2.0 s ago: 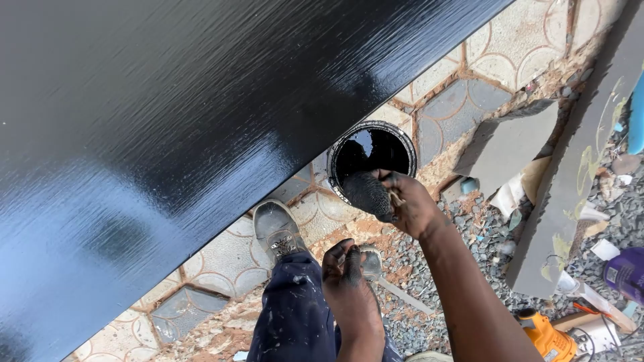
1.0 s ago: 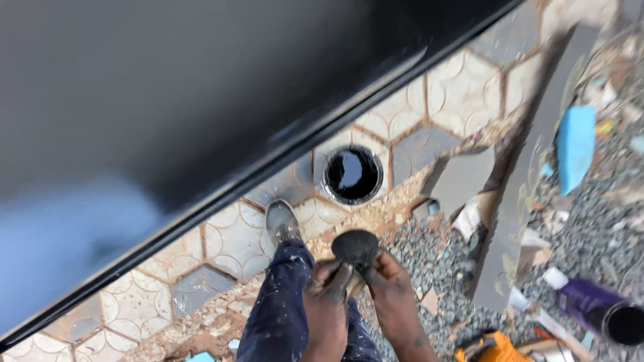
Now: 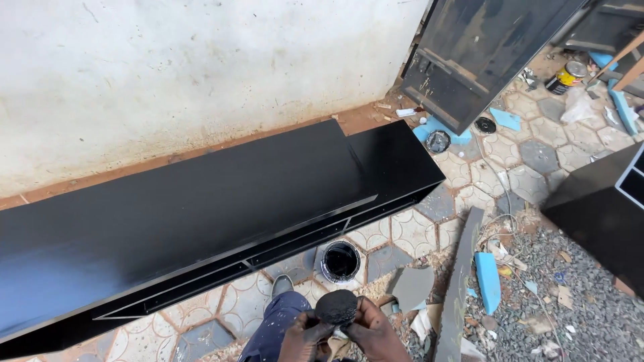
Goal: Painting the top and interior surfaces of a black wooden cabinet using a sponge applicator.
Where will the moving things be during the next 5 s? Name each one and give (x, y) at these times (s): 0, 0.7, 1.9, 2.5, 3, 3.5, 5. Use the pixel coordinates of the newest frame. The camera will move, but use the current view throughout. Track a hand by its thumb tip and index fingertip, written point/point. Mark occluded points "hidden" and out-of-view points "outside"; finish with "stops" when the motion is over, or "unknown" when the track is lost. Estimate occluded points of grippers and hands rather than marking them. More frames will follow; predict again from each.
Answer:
black paint-soaked sponge applicator: (336, 309) (238, 225) (280, 153) (325, 146) (336, 132) (336, 134) (15, 227)
left hand: (333, 323)/(325, 319) (234, 242)/(232, 245) (229, 190)/(233, 190) (289, 193)/(293, 195) (299, 178)/(304, 180) (294, 167)/(298, 169) outside
right hand: (343, 327)/(339, 307) (227, 230)/(232, 217) (272, 160)/(288, 151) (328, 148)/(331, 142) (340, 131)/(340, 128) (339, 132)/(340, 131) (14, 226)/(21, 220)

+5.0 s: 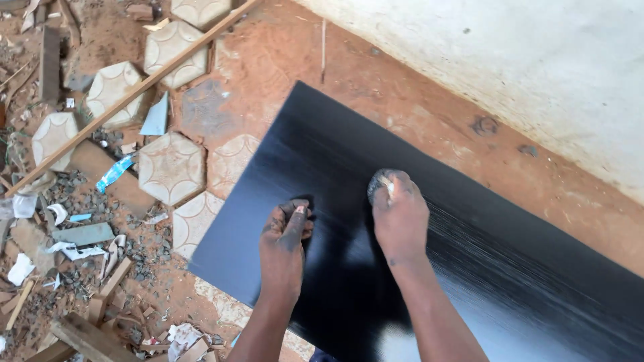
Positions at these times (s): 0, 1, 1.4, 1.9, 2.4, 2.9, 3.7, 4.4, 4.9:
black paint-soaked sponge applicator: (382, 185) (339, 140) (523, 241) outside outside outside outside outside outside
left hand: (300, 210)/(305, 205) (297, 196)/(306, 191) (496, 280)/(499, 276) outside outside outside outside outside outside
right hand: (385, 189)/(392, 177) (341, 145)/(343, 138) (525, 255)/(520, 253) outside outside outside outside outside outside

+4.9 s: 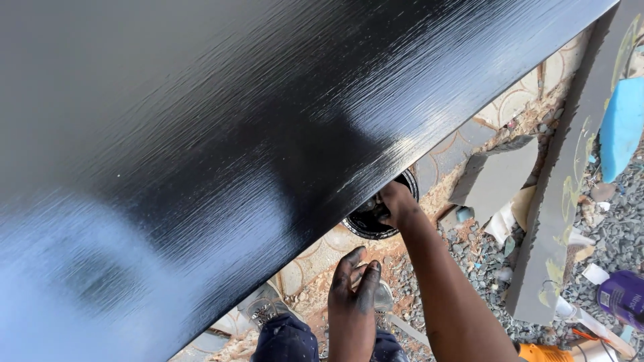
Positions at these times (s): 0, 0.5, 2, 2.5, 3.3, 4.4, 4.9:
black paint-soaked sponge applicator: (376, 207) (371, 208) (395, 241) outside hidden hidden hidden
left hand: (371, 266)/(368, 249) (371, 267)/(368, 252) (329, 305)/(337, 329) outside unknown
right hand: (380, 186)/(375, 194) (376, 197)/(375, 198) (414, 224)/(408, 226) unknown

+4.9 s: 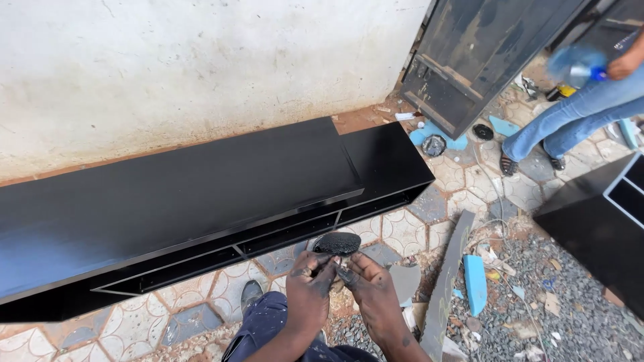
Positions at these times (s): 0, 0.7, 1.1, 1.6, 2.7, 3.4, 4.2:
black paint-soaked sponge applicator: (339, 245) (312, 219) (280, 170) (306, 154) (330, 114) (272, 130) (93, 169)
left hand: (339, 265)/(333, 271) (294, 256)/(304, 247) (216, 201)/(229, 202) (243, 164)/(250, 168) (292, 141)/(297, 143) (240, 150)/(245, 148) (24, 196)/(29, 194)
right hand: (342, 274)/(352, 252) (312, 230)/(309, 216) (283, 176)/(291, 170) (306, 155)/(316, 155) (331, 111)/(334, 109) (272, 128)/(275, 127) (90, 167)/(99, 164)

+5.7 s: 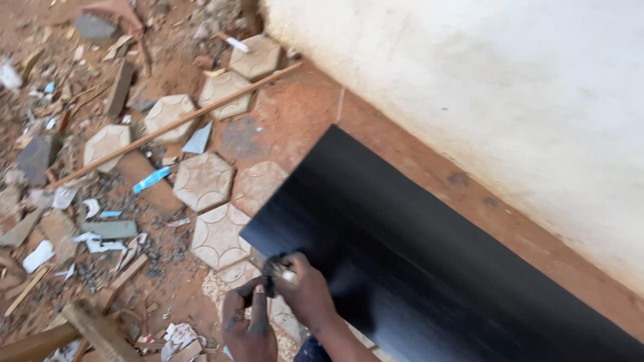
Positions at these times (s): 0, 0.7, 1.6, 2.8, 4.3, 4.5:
black paint-soaked sponge applicator: (277, 274) outside outside outside outside outside
left hand: (257, 288)/(261, 282) outside outside outside outside outside
right hand: (272, 276)/(282, 266) outside outside outside outside outside

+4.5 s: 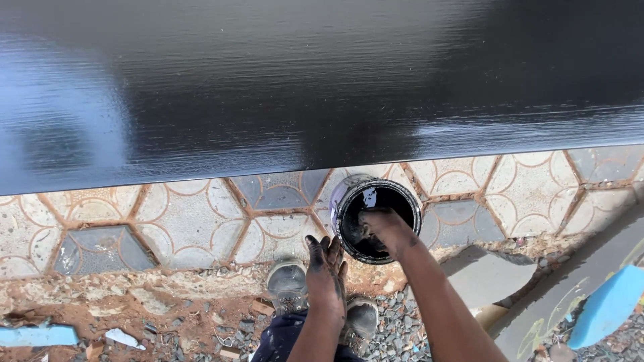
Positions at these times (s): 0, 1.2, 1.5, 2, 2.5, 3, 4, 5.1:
black paint-soaked sponge applicator: (358, 230) (408, 277) (439, 278) (391, 203) outside (351, 171) (583, 130) (377, 221)
left hand: (311, 244)/(325, 238) (292, 270)/(313, 253) (262, 299)/(298, 278) (222, 264)/(264, 260) (261, 280)/(307, 272) (82, 307)/(147, 286) (261, 284)/(288, 277) (343, 194)/(351, 180)
right hand: (363, 220)/(364, 229) (435, 255)/(426, 263) (457, 279)/(462, 263) (372, 219)/(394, 218) outside (365, 180)/(368, 186) (583, 159)/(598, 150) (382, 218)/(384, 210)

